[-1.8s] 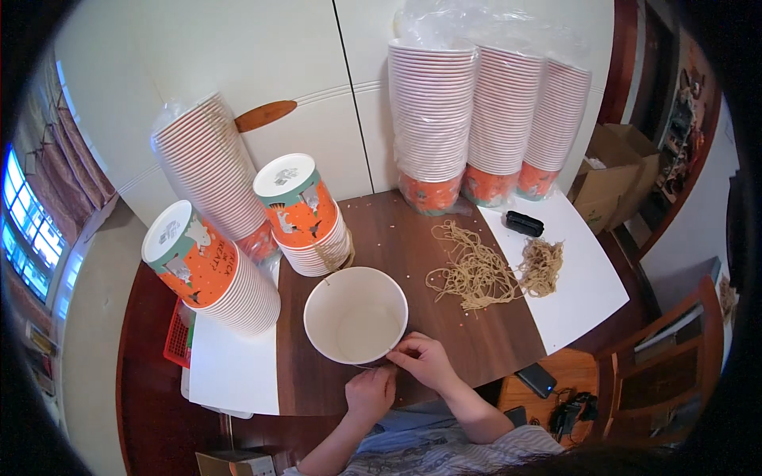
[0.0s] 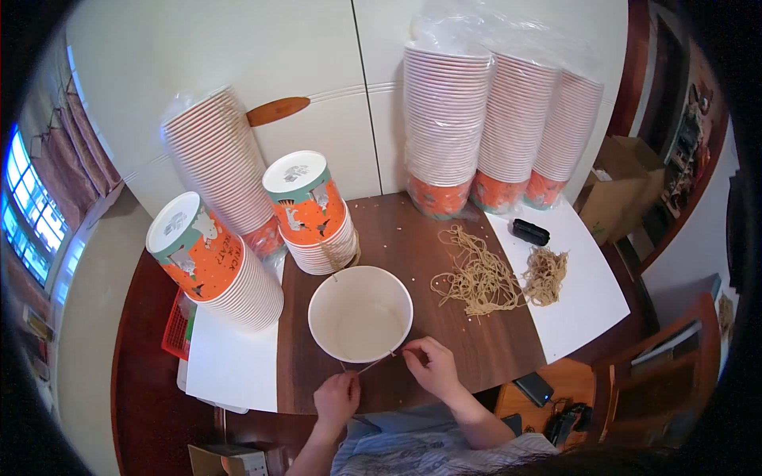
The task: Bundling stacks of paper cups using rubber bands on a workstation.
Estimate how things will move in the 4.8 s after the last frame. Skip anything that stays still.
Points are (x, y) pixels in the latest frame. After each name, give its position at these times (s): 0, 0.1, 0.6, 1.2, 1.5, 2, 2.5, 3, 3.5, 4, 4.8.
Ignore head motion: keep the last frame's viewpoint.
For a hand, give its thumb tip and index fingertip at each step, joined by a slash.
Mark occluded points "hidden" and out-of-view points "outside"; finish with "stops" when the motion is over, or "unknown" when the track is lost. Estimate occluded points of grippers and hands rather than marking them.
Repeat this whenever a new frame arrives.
orange printed paper bucket: (361, 315) (361, 315) (349, 323) (354, 321) (354, 318) (299, 140) (299, 135) (287, 152) (301, 177) (305, 191) (307, 193)
piece of twine: (376, 362) (369, 363) (386, 354) (407, 317) (413, 299) (376, 199) (349, 156) (333, 176) hidden hidden hidden
left hand: (356, 379)/(354, 374) (345, 377)/(343, 372) (299, 347)/(299, 332) (310, 306)/(293, 290) (312, 316)/(307, 318) (253, 212)/(244, 212) (259, 177)/(255, 172) (261, 193)/(257, 188) (279, 219)/(262, 194) (289, 238)/(271, 211) (291, 241)/(272, 213)
right hand: (404, 352)/(406, 348) (407, 349)/(408, 346) (395, 344)/(401, 326) (408, 315)/(407, 288) (419, 288)/(418, 271) (392, 205)/(392, 187) (353, 158)/(350, 141) (342, 171)/(344, 168) (346, 190)/(346, 174) (343, 212)/(344, 184) (340, 221)/(347, 189)

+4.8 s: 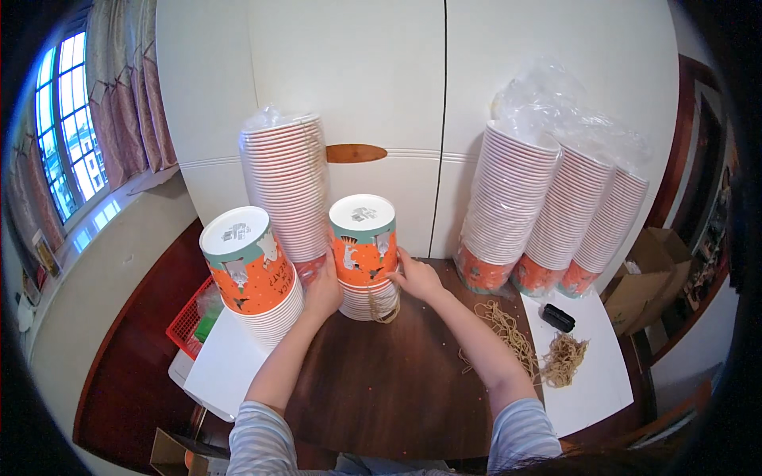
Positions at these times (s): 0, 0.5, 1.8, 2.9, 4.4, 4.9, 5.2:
orange printed paper bucket: (246, 259) (246, 259) (246, 259) (246, 259) (250, 260) (229, 224) (289, 189)
left hand: (335, 280)/(324, 250) (333, 286)/(324, 258) (352, 346)/(344, 320) (353, 342)/(342, 318) (239, 262)/(227, 250) (206, 217)/(193, 210) (209, 208)/(203, 208)
right hand: (387, 274)/(400, 246) (388, 279)/(400, 254) (437, 466)/(385, 459) outside (572, 448)/(539, 453) (585, 422)/(573, 413) (572, 388)/(557, 370)

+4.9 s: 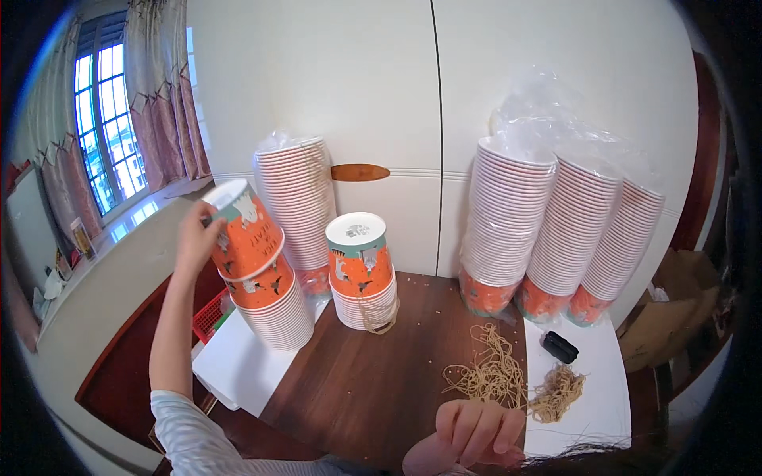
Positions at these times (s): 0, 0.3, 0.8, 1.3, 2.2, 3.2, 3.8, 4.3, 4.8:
orange printed paper bucket: (242, 230) (278, 204) (422, 321) (401, 324) (423, 298) (386, 337) (405, 341) (400, 337) (400, 337)
piece of twine: hidden hidden hidden hidden hidden (461, 370) (471, 376) (427, 349) (424, 348)
left hand: (221, 222)/(212, 215) (211, 215)/(208, 214) (366, 300)/(382, 302) (393, 329)/(402, 318) (414, 341)/(414, 329) (406, 373)/(401, 369) (435, 379)/(432, 365) (423, 351)/(426, 345) (418, 347)/(421, 347)
right hand: (522, 469)/(493, 455) (507, 426)/(489, 402) (462, 326)/(475, 289) (446, 333)/(443, 303) (423, 338)/(424, 328) (466, 353)/(467, 351) (482, 358)/(490, 357) (429, 355)/(432, 351) (423, 352)/(429, 346)

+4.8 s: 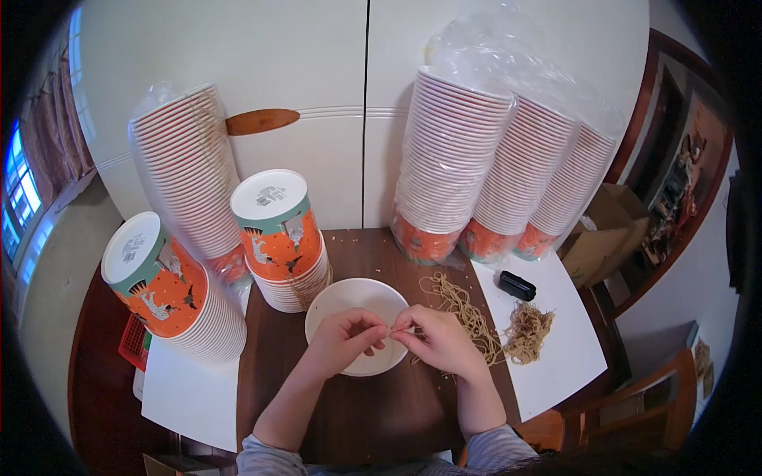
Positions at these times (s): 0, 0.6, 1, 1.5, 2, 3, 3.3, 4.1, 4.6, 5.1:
orange printed paper bucket: (357, 324) (357, 324) (357, 324) (357, 324) (357, 324) (347, 316) (368, 327) (366, 327) (365, 326) (355, 341)
piece of twine: (392, 331) (390, 335) (383, 332) (380, 332) (380, 330) (415, 314) (395, 321) (397, 319) (399, 320) (398, 329)
left hand: (383, 330)/(386, 329) (384, 331)/(385, 343) (379, 336)/(377, 336) (375, 341)/(368, 339) (373, 339)/(367, 333) (386, 347)/(375, 338) (374, 336)/(367, 328) (379, 341)/(370, 335) (380, 342)/(373, 336) (384, 346)/(388, 339)
right hand: (393, 336)/(398, 328) (394, 338)/(395, 329) (390, 334)/(390, 327) (389, 335)/(387, 329) (386, 334)/(387, 327) (424, 317)/(426, 311) (404, 327)/(406, 320) (404, 323)/(407, 317) (403, 325)/(409, 322) (404, 332)/(408, 328)

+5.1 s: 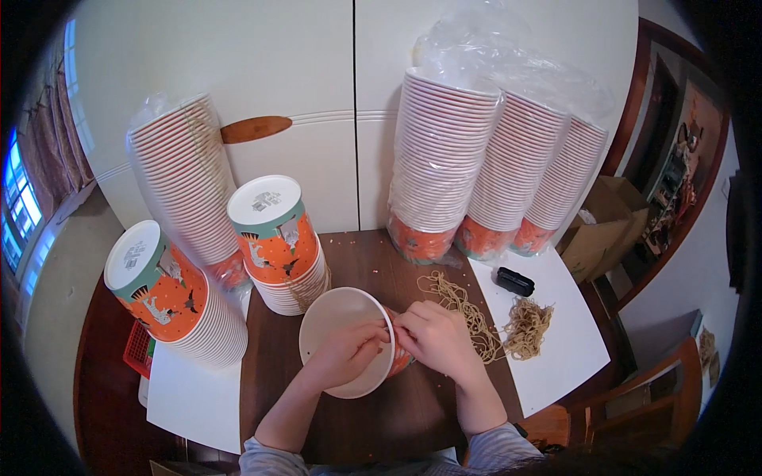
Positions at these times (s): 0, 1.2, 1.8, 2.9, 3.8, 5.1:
orange printed paper bucket: (352, 340) (322, 335) (333, 323) (347, 323) stops
piece of twine: (394, 327) (377, 336) (391, 331) (407, 328) (405, 313) (398, 339)
left hand: (381, 345)/(385, 338) (360, 339)/(358, 334) (356, 321)/(358, 325) (396, 341)/(399, 335) (384, 331)/(383, 331) (383, 336)/(383, 331)
right hand: (400, 330)/(404, 326) (383, 339)/(381, 332) (408, 325)/(409, 316) (430, 326)/(419, 323) (420, 318)/(421, 312) (414, 313)/(418, 296)

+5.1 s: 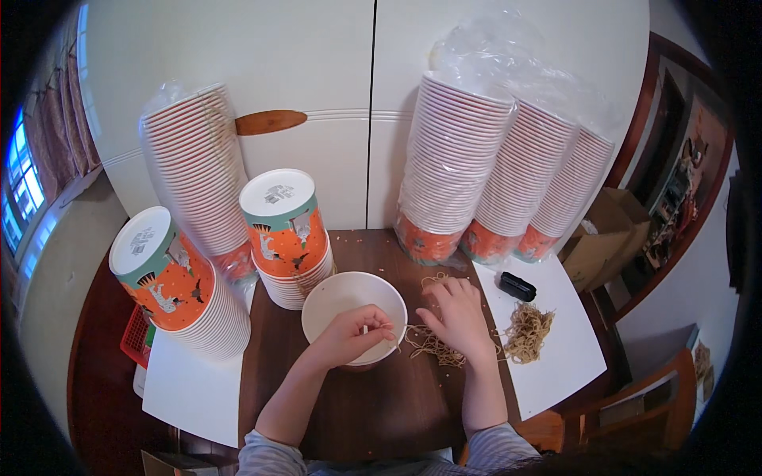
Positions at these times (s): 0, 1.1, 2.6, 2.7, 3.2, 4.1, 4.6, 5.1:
piece of twine: (402, 337) (388, 340) (390, 328) stops
right hand: (419, 312)/(424, 295) (387, 344)/(385, 337) (396, 329)/(402, 311) (398, 328)/(404, 310) (395, 331)/(400, 313) (399, 330)/(403, 319) (393, 328)/(398, 325) (394, 330)/(395, 325)

